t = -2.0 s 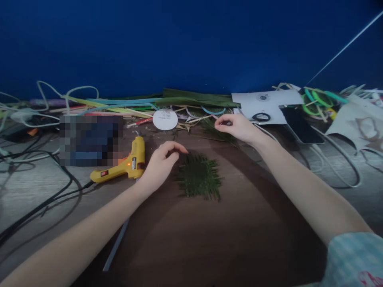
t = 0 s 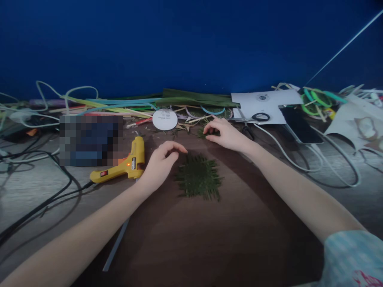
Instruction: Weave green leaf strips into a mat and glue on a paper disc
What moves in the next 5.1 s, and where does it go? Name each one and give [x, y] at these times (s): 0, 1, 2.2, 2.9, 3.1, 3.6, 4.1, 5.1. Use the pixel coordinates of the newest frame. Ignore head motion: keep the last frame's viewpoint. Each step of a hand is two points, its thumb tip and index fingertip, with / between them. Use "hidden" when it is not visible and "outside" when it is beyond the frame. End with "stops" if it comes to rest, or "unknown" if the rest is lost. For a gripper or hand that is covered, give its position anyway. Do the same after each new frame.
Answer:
bunch of loose green leaf strips: [211, 132] [217, 134] [221, 128] [219, 128] [218, 129] [222, 132] [222, 133] [228, 115]
left hand: [175, 153]/[184, 154] [175, 152]/[181, 151] [180, 133]/[187, 135] [179, 138]/[187, 140] [180, 139]/[187, 141] [177, 137]/[184, 140] [175, 136]/[181, 138] [175, 136]/[181, 138]
right hand: [206, 137]/[206, 136] [218, 114]/[220, 115] [221, 123]/[219, 117] [216, 133]/[217, 124] [217, 137]/[214, 133] [220, 125]/[221, 124] [223, 126]/[224, 123] [224, 114]/[223, 105]

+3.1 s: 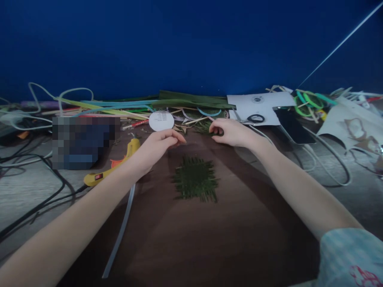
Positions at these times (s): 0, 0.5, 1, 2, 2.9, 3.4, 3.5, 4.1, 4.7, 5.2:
bunch of loose green leaf strips: [215, 131] [218, 133] [218, 134] [222, 117] [218, 127] [214, 130] [213, 130] [214, 135] [204, 128] [204, 128]
single thin green leaf strip: hidden hidden hidden hidden hidden hidden hidden [199, 123] [202, 116] [196, 136]
left hand: [177, 141]/[183, 143] [173, 139]/[180, 142] [171, 138]/[178, 141] [171, 138]/[177, 140] [171, 138]/[178, 141] [171, 138]/[177, 140] [171, 137]/[177, 141] [170, 137]/[177, 140] [171, 135]/[177, 137] [179, 146]/[178, 150]
right hand: [213, 139]/[211, 135] [216, 127]/[217, 126] [219, 128]/[220, 125] [220, 116]/[219, 108] [220, 118]/[218, 114] [215, 124]/[213, 124] [211, 127]/[208, 127] [198, 126]/[202, 127] [200, 114]/[205, 115] [195, 137]/[196, 135]

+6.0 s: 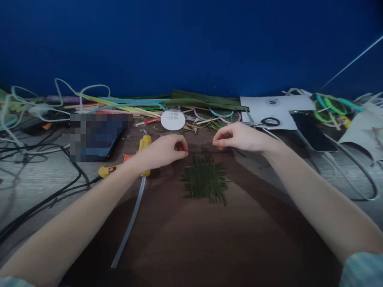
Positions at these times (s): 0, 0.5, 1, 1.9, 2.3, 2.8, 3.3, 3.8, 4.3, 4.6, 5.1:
single thin green leaf strip: [202, 149] [206, 154] [207, 156] [208, 156] [206, 158] [206, 161] [206, 161] [201, 163] stops
left hand: [186, 154]/[185, 153] [189, 170]/[187, 163] [189, 169]/[189, 162] [189, 170]/[187, 163] stops
right hand: [214, 145]/[213, 147] [215, 156]/[213, 153] [215, 158]/[214, 155] [218, 153]/[217, 150] [216, 160]/[214, 157] [217, 163]/[216, 160] [216, 162]/[214, 160] [211, 165]/[207, 163] stops

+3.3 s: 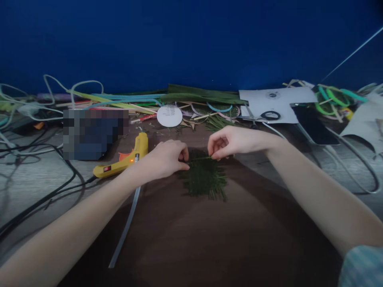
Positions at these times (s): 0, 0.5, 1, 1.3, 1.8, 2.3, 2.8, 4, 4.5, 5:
single thin green leaf strip: [203, 158] [198, 160] [198, 160] [198, 160] [198, 160] [199, 162] [199, 161] [192, 157] stops
left hand: [187, 167]/[183, 161] [187, 167]/[184, 161] [187, 167]/[183, 161] [188, 168]/[183, 162] [188, 167]/[183, 163] [189, 168]/[185, 163] [188, 165]/[192, 160] [188, 160]/[186, 167] stops
right hand: [214, 159]/[212, 156] [208, 162]/[204, 160] [208, 161]/[205, 161] [208, 160]/[205, 160] [209, 161]/[207, 161] [209, 162]/[207, 160] [209, 163]/[208, 160] [198, 158]/[194, 153] [199, 156]/[193, 155] [198, 159]/[195, 154]

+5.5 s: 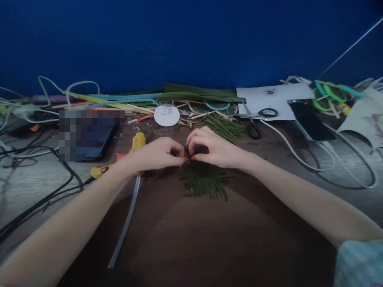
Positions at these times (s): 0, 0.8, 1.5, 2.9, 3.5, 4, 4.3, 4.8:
left hand: [182, 161]/[181, 167] [186, 161]/[188, 163] [185, 162]/[191, 163] [188, 159]/[187, 159] [187, 155]/[187, 152] [189, 166]/[186, 161] stops
right hand: [194, 157]/[194, 156] [195, 162]/[195, 162] [198, 145]/[202, 145] [201, 162]/[205, 159] stops

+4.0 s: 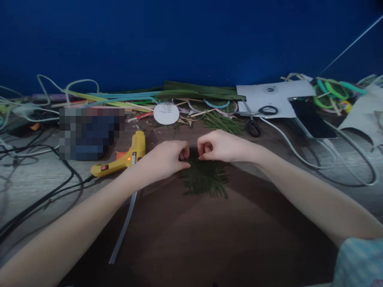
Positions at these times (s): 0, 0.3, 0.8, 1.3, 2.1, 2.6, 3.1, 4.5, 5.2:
left hand: [188, 164]/[185, 160] [188, 164]/[186, 160] [188, 164]/[188, 159] [188, 164]/[186, 162] [187, 163]/[192, 159] [188, 164]/[191, 161] [191, 158]/[192, 162] [190, 159]/[188, 166] [189, 161]/[194, 161]
right hand: [201, 160]/[204, 157] [202, 161]/[204, 159] [201, 160]/[204, 157] [201, 161]/[204, 158] [202, 161]/[205, 157] [203, 158]/[205, 156] [194, 140]/[193, 143] [201, 155]/[199, 153] [198, 163]/[200, 158]

